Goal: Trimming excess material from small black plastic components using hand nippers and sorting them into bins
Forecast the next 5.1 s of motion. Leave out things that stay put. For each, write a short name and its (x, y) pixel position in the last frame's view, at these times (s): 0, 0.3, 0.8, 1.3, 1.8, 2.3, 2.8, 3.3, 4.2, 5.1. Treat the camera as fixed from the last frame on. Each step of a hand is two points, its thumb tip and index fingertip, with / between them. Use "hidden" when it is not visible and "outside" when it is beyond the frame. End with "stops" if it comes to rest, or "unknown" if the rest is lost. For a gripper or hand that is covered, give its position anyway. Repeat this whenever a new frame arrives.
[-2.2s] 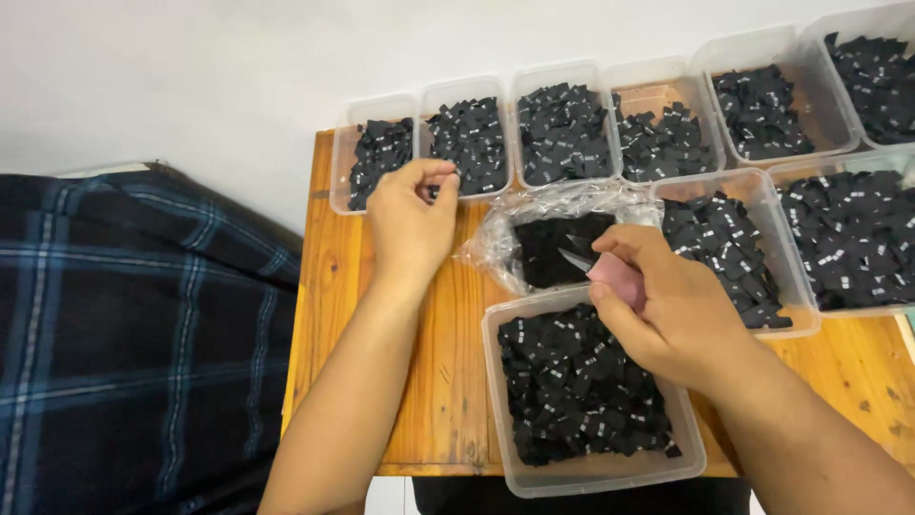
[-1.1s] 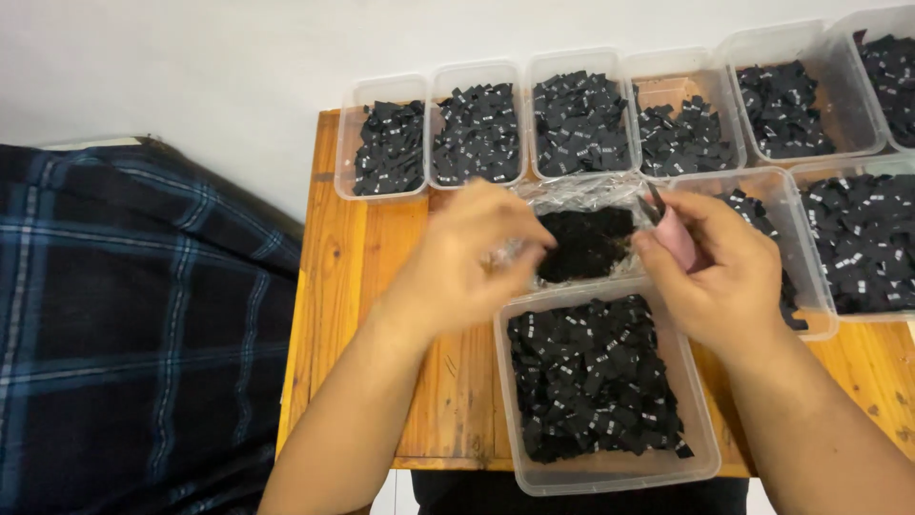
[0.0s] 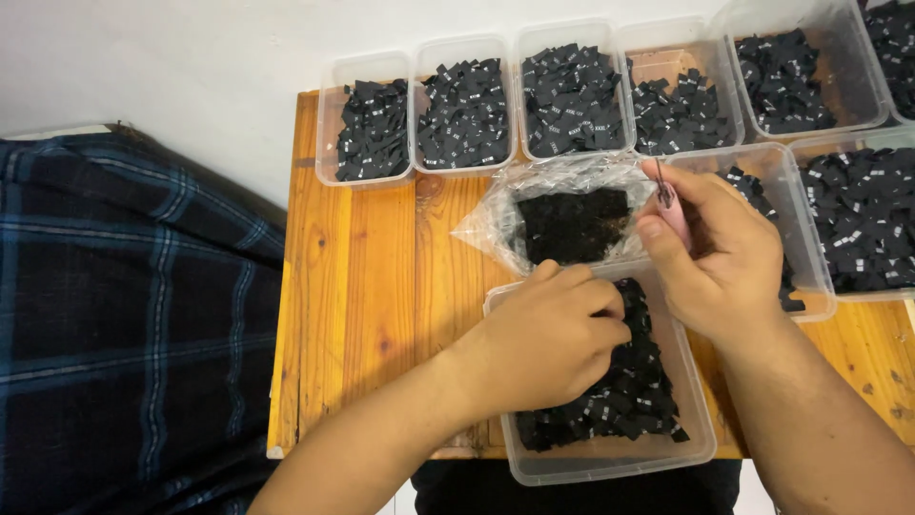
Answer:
pink-handled thread nippers: (671, 209) (668, 196) (680, 245) (696, 238) (689, 240) (692, 235) (671, 252) (670, 252) (675, 244) (627, 272)
small black label piece: hidden (601, 288) (604, 256) (615, 251) (612, 254) (614, 249) (609, 257) (612, 273) (582, 242) (591, 259)
left hand: (614, 347)/(615, 344) (603, 299)/(621, 274) (592, 270)/(598, 253) (592, 268)/(600, 241) (602, 268)/(603, 266) (590, 265)/(591, 244) (603, 264)/(601, 260) (607, 277)/(603, 275) (580, 248)/(581, 242) (587, 262)/(593, 258)
right hand: (650, 212)/(653, 163) (670, 212)/(653, 169) (631, 252)/(629, 243) (642, 235)/(641, 240) (635, 238)/(633, 249) (637, 238)/(637, 243) (622, 259)/(619, 264) (624, 270)/(622, 278) (697, 244)/(619, 231) (621, 287)/(607, 266)

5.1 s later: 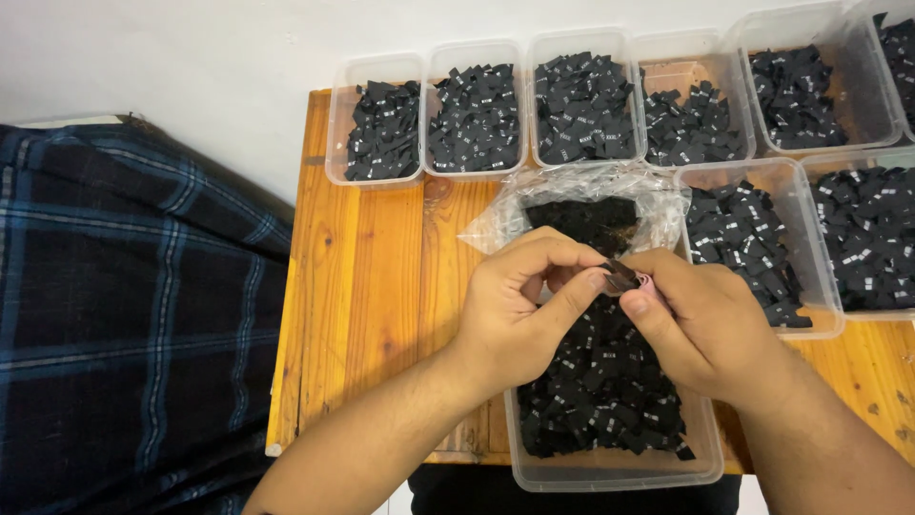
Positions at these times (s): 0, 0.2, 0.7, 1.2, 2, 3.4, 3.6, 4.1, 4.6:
left hand: (600, 272)/(606, 268) (601, 275)/(603, 275) (603, 277)/(606, 276) (601, 276)/(604, 278) (600, 277)/(603, 280) (605, 282)/(604, 291) (604, 282)/(602, 291) (603, 282)/(601, 292) (598, 274)/(604, 273)
right hand: (632, 297)/(616, 276) (631, 297)/(617, 281) (631, 295)/(624, 294) (632, 296)/(625, 297) (629, 294)/(626, 298) (628, 294)/(624, 296) (628, 294)/(624, 298) (627, 296)/(629, 301) (645, 285)/(635, 288)

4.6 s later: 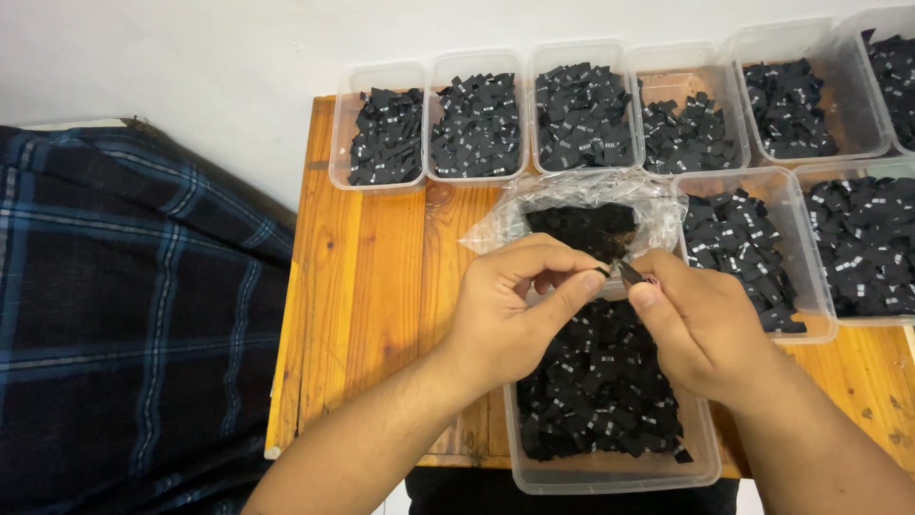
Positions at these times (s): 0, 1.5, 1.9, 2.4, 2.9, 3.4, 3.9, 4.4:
pink-handled thread nippers: (642, 279) (632, 288) (636, 283) (679, 282) (672, 289) (683, 294) (670, 297) (684, 289)
small black label piece: (602, 270) (602, 277) (605, 277) (607, 280) (613, 277) (622, 284) (623, 290) (616, 281)
left hand: (598, 277)/(604, 276) (598, 283)/(602, 285) (601, 281)/(608, 284) (603, 285)/(607, 275) (604, 282)/(614, 271) (611, 291)/(621, 277) (614, 294)/(624, 283) (606, 286)/(612, 278)
right hand: (643, 289)/(633, 292) (627, 299)/(628, 304) (632, 295)/(622, 293) (641, 289)/(645, 272) (625, 291)/(624, 275) (628, 291)/(632, 283) (627, 293)/(628, 290) (634, 285)/(636, 273)

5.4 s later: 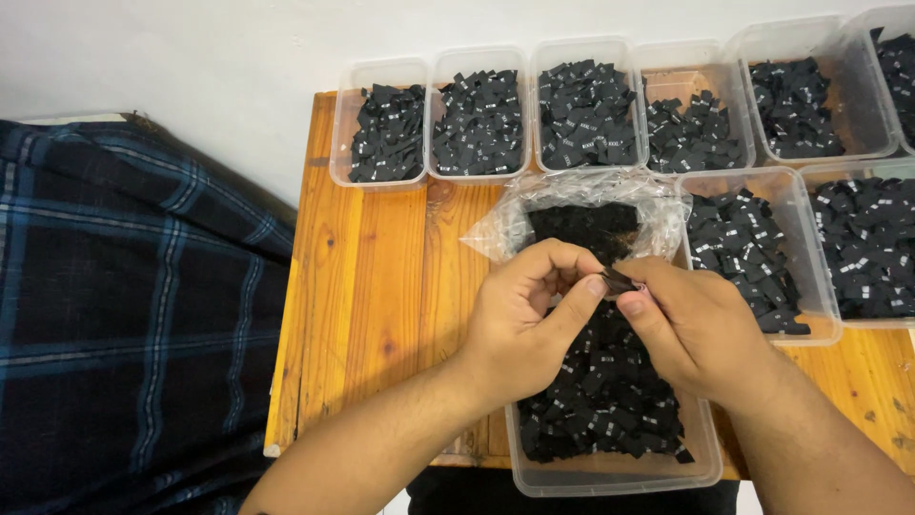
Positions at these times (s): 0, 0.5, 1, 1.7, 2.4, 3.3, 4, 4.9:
right hand: (630, 298)/(616, 283) (629, 296)/(616, 288) (635, 298)/(620, 281) (629, 300)/(616, 292) (630, 296)/(620, 294) (634, 294)/(620, 282) (628, 300)/(617, 296) (627, 295)/(624, 305)

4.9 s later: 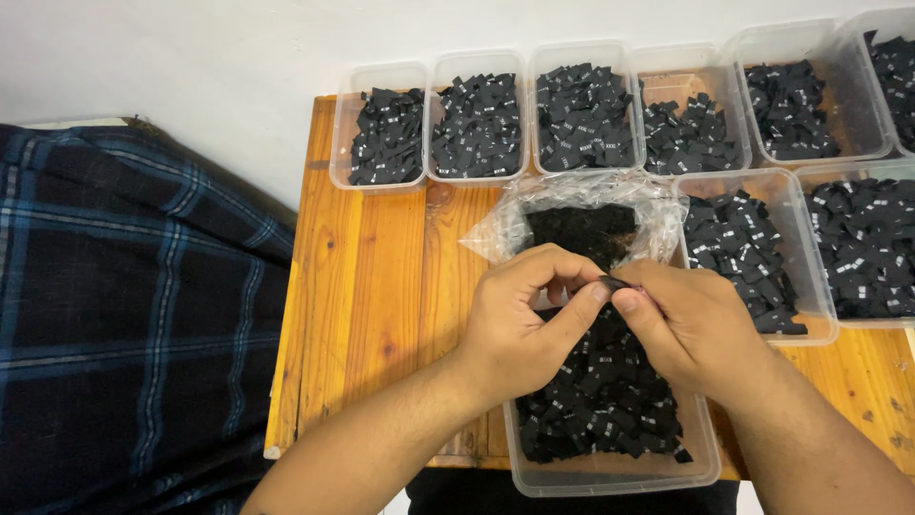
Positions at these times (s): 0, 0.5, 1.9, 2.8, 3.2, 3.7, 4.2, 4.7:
small black label piece: (600, 280) (601, 271) (596, 271) stops
left hand: (603, 285)/(603, 292) (594, 275)/(596, 273) (592, 276)/(592, 280) (592, 277)/(593, 257) (595, 278)/(596, 263) (593, 278)/(595, 269) stops
right hand: (624, 295)/(622, 305) (644, 287)/(630, 274) (624, 292)/(619, 294) (629, 287)/(618, 277) stops

